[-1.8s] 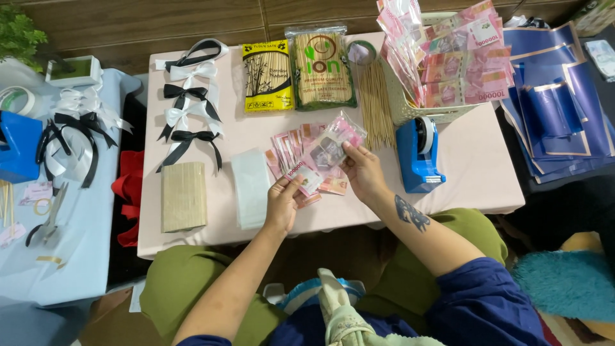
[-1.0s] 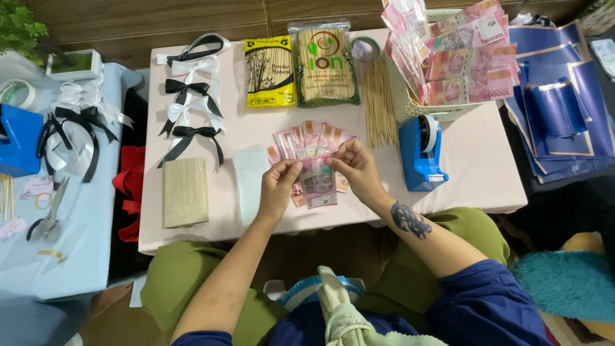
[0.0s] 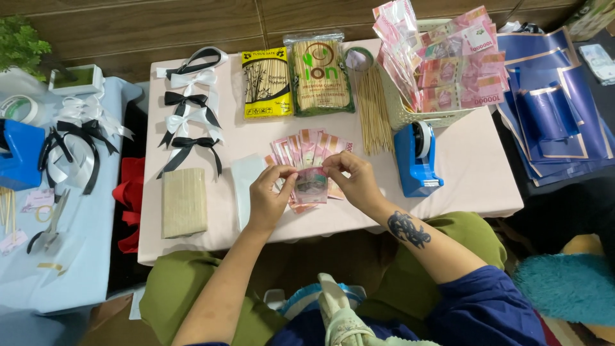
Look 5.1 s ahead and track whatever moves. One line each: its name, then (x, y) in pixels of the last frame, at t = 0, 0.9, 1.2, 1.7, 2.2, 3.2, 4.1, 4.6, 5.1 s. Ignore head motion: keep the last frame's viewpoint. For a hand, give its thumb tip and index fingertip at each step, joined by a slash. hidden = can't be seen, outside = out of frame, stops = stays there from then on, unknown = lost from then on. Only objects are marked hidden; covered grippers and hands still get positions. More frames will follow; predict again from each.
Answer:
pink banknote in clear sleeve: (311, 185) (314, 210) (313, 215) (307, 195) (322, 178) (322, 171) (306, 150) (279, 164) (279, 162)
left hand: (296, 174)/(296, 171) (305, 179)/(302, 173) (306, 181)/(305, 179) (297, 174)/(299, 171) (342, 215)/(317, 170) (295, 182)/(294, 184) (274, 158)/(278, 151) (278, 173)/(274, 165) (279, 172)/(275, 165)
right hand: (325, 170)/(323, 165) (319, 182)/(321, 183) (319, 184)/(321, 184) (320, 183)/(329, 190) (327, 154)/(338, 179) (353, 164)/(351, 159) (331, 169)/(333, 168) (350, 156)/(352, 155) (389, 146)/(391, 147)

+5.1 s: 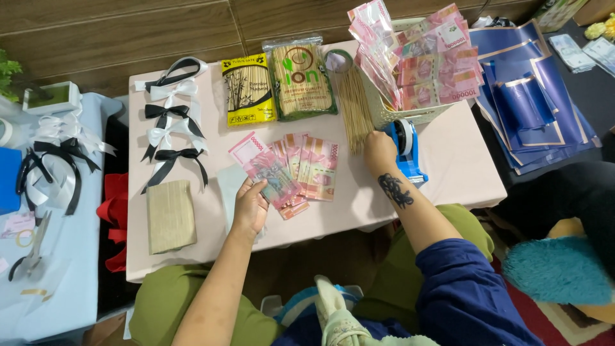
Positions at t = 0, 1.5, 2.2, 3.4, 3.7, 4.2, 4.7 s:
pink banknote in clear sleeve: (264, 170) (241, 154) (250, 157) (317, 161) (321, 162) (313, 156) (301, 153)
wooden skewer: hidden (279, 187) (270, 180) (311, 188) (313, 191) (308, 184) (301, 179)
left hand: (265, 180)/(261, 173) (241, 165)/(235, 152) (263, 165)/(247, 154) (315, 196)/(314, 190) (315, 200)/(317, 192) (308, 195)/(308, 191) (301, 192)/(300, 188)
right hand: (374, 146)/(375, 147) (307, 203)/(302, 205) (300, 208)/(297, 205) (314, 151)/(316, 147) (317, 154)/(320, 148) (372, 133)/(372, 128) (427, 180)/(424, 174)

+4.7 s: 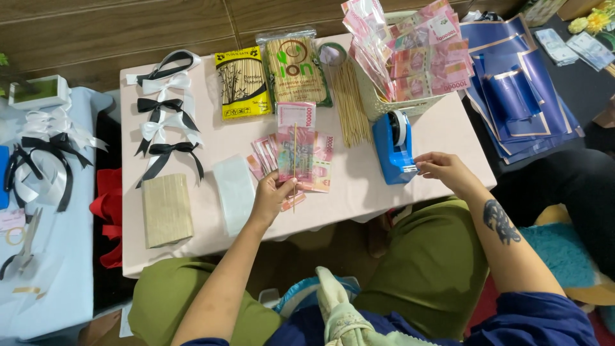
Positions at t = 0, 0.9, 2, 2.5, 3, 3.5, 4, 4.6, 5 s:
pink banknote in clear sleeve: (295, 142) (294, 142) (295, 142) (299, 144) (301, 146) (304, 146) (312, 141) (311, 137) (304, 135)
right hand: (418, 167)/(416, 162) (414, 174)/(417, 175) (318, 132)/(321, 129) (305, 136)/(308, 133) (302, 132)/(311, 112) (307, 134)/(317, 103) (306, 127)/(311, 113) (352, 107)/(357, 92) (419, 160)/(418, 155)

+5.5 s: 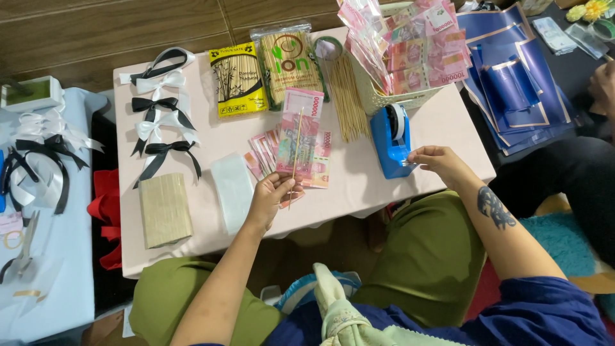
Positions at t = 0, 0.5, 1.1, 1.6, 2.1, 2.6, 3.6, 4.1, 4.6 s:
pink banknote in clear sleeve: (298, 133) (297, 132) (286, 124) (290, 122) (292, 126) (284, 124) (275, 135) (258, 133) (244, 166)
wooden skewer: (295, 159) (294, 157) (284, 151) (285, 152) (287, 151) (284, 153) (284, 165) (274, 164) (276, 187)
left hand: (294, 180)/(296, 174) (293, 180)/(295, 174) (284, 174)/(285, 166) (286, 173)/(286, 166) (289, 177)/(289, 168) (284, 174)/(286, 166) (287, 170)/(282, 164) (273, 163)/(269, 159) (245, 151)/(242, 143)
right hand: (410, 158)/(408, 157) (413, 168)/(415, 169) (351, 175)/(351, 172) (290, 164)/(294, 160) (290, 164)/(290, 159) (285, 164)/(299, 129) (288, 169)/(293, 132) (288, 186)/(286, 183) (295, 200)/(291, 201)

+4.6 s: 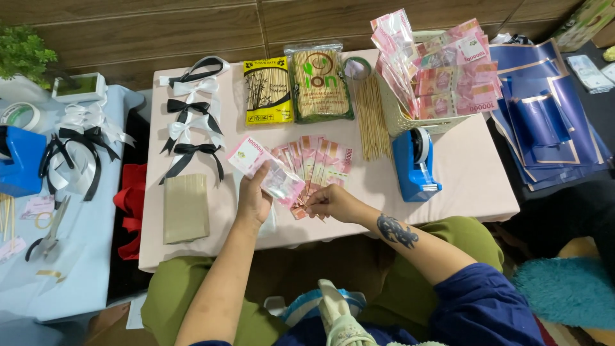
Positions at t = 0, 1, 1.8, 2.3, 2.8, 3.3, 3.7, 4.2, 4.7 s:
pink banknote in clear sleeve: (266, 172) (261, 179) (288, 191) (482, 54) (439, 29) (408, 55) (395, 56) (402, 56) hidden
wooden skewer: (294, 196) (292, 201) (310, 217) (441, 95) hidden hidden hidden hidden hidden
left hand: (269, 158)/(266, 150) (238, 161)/(246, 152) (268, 169)/(279, 166) (236, 153)/(251, 145) (235, 150)/(248, 143) (228, 146)/(245, 143) (228, 145)/(245, 144) (229, 146)/(246, 145) (218, 159)/(222, 154)
right hand: (311, 211)/(307, 211) (310, 215)/(307, 214) (306, 205)/(304, 190) (475, 80)/(480, 79) (438, 48)/(444, 41) (417, 62)/(414, 62) (393, 66)/(400, 53) (403, 66)/(411, 58) (406, 98)/(406, 89)

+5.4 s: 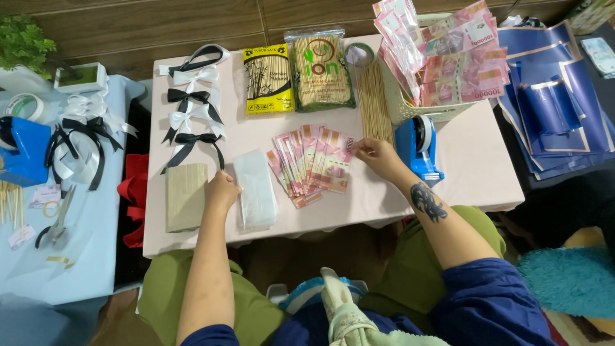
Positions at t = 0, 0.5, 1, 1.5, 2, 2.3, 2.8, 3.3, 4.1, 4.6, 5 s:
clear plastic sleeve: (256, 189) (256, 189) (256, 189) (256, 189) (256, 189) (247, 188) (247, 188) (249, 186) (284, 175) (291, 176) (300, 166)
left hand: (239, 191)/(230, 183) (236, 192)/(236, 187) (274, 188)/(230, 162) (268, 185)/(229, 159) (241, 183)/(230, 175) (234, 185)/(231, 182) (236, 183)/(234, 182) (247, 177)/(246, 179) (272, 163)/(268, 164) (271, 165)/(249, 139) (282, 172)/(280, 170)
right hand: (356, 153)/(352, 150) (355, 156)/(350, 152) (350, 160)/(347, 156) (350, 161)/(347, 157) (351, 163)/(348, 158) (350, 163)/(348, 158) (349, 165)/(346, 160) (349, 169)/(345, 164) (307, 180)/(304, 169) (314, 179)/(310, 171) (323, 160)/(322, 157)

